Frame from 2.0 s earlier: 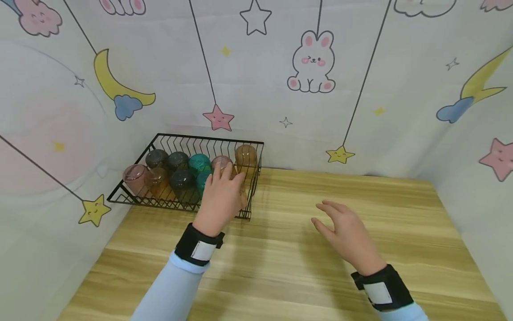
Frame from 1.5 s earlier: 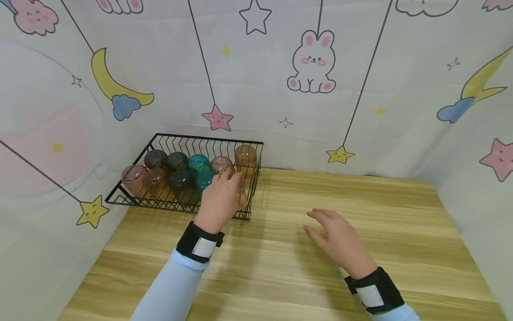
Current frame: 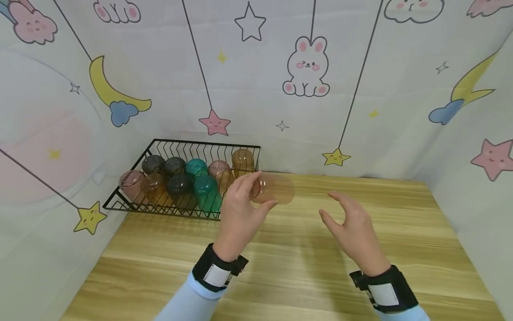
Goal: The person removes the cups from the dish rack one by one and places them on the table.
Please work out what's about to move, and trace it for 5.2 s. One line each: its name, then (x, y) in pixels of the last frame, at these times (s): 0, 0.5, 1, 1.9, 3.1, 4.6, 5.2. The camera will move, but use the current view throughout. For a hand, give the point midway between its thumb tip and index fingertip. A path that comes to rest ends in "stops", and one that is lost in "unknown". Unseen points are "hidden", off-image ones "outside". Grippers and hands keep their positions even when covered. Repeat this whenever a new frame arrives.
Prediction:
translucent pink cup: (273, 188) (295, 193) (301, 191) (308, 195) (353, 184) (402, 186) (403, 184)
left hand: (265, 188) (277, 195) (285, 196) (297, 204) (267, 187) (273, 213) (236, 185)
right hand: (319, 202) (320, 199) (316, 197) (309, 192) (353, 180) (402, 181) (407, 180)

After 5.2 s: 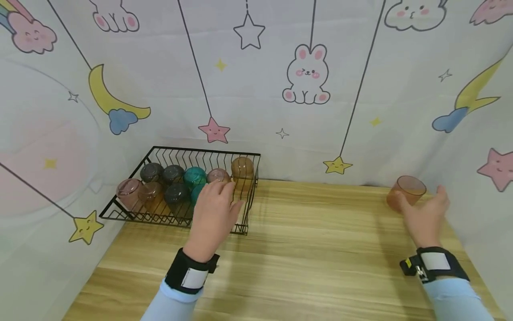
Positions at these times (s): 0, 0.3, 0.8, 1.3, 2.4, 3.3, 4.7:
translucent teal cup: (197, 195) (201, 196) (205, 198) (209, 199) (227, 199) (283, 204) (299, 205)
left hand: (234, 194) (222, 188) (218, 192) (216, 195) (225, 193) (270, 204) (288, 209)
right hand: (411, 188) (374, 188) (317, 213) (303, 221) (307, 219) (311, 215) (309, 202)

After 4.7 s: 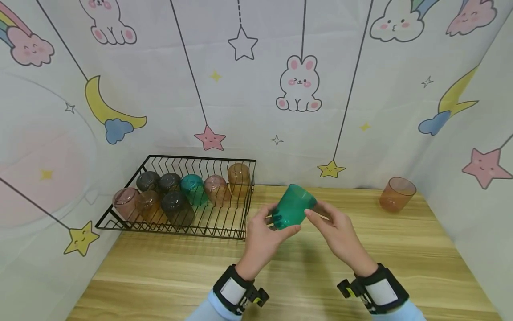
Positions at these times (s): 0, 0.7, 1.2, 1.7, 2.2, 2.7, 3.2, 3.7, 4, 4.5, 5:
translucent teal cup: (293, 207) (295, 209) (296, 211) (299, 209) (335, 197) (362, 191) (365, 191) stops
left hand: (284, 213) (289, 216) (290, 217) (289, 217) (278, 215) (277, 221) (280, 224) (279, 225) (273, 220) (222, 196) (192, 191)
right hand: (304, 205) (297, 203) (295, 203) (298, 203) (334, 191) (360, 186) (364, 185) (364, 186) (365, 186) (369, 190) (336, 200)

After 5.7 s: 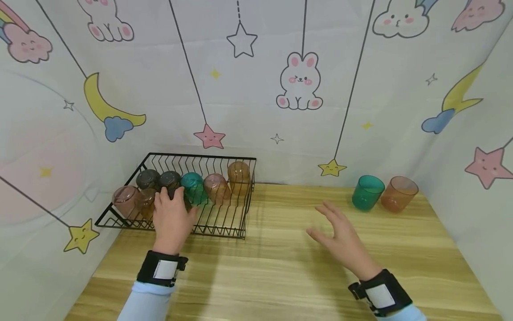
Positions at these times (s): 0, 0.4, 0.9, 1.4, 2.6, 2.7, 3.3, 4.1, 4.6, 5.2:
translucent dark gray cup: (180, 205) (183, 204) (185, 199) (209, 189) (281, 208) (283, 206) (288, 209) (289, 212) (290, 214) (305, 202)
left hand: (186, 197) (185, 201) (188, 199) (213, 190) (272, 209) (274, 208) (277, 210) (284, 218) (287, 218) (279, 214)
right hand: (306, 217) (301, 225) (303, 224) (309, 215) (303, 217) (302, 217) (299, 213) (294, 206) (291, 204) (306, 194)

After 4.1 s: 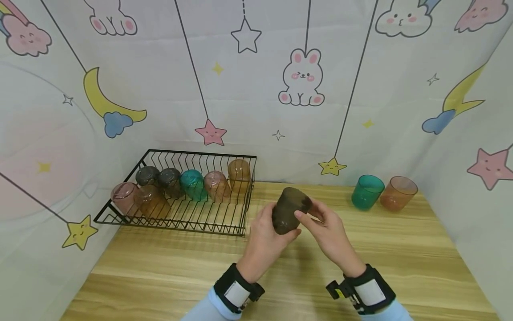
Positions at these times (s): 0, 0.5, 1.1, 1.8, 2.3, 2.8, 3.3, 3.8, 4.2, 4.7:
translucent dark gray cup: (290, 210) (292, 212) (307, 200) (332, 190) stops
left hand: (285, 216) (288, 216) (280, 212) (274, 221) (274, 225) (266, 208) (234, 177) (227, 176) (228, 180) (222, 183)
right hand: (295, 204) (292, 203) (307, 192) (329, 185) (333, 184) (336, 184) (333, 184) (298, 208) (290, 217) (290, 217)

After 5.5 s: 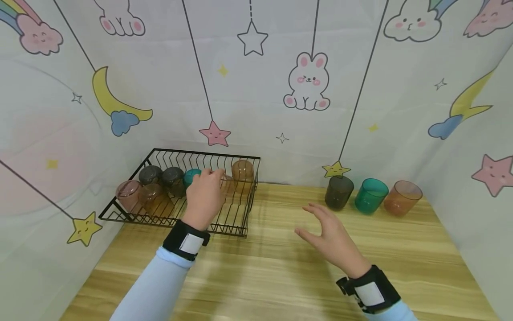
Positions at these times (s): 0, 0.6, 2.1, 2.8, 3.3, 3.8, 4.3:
translucent pink cup: (224, 186) (242, 184) (287, 203) (292, 209) (292, 212) (305, 193) (308, 189)
left hand: (219, 181) (237, 186) (278, 210) (283, 217) (282, 220) stops
right hand: (294, 216) (302, 208) (299, 204) (297, 201) (291, 205) (301, 189) (305, 185)

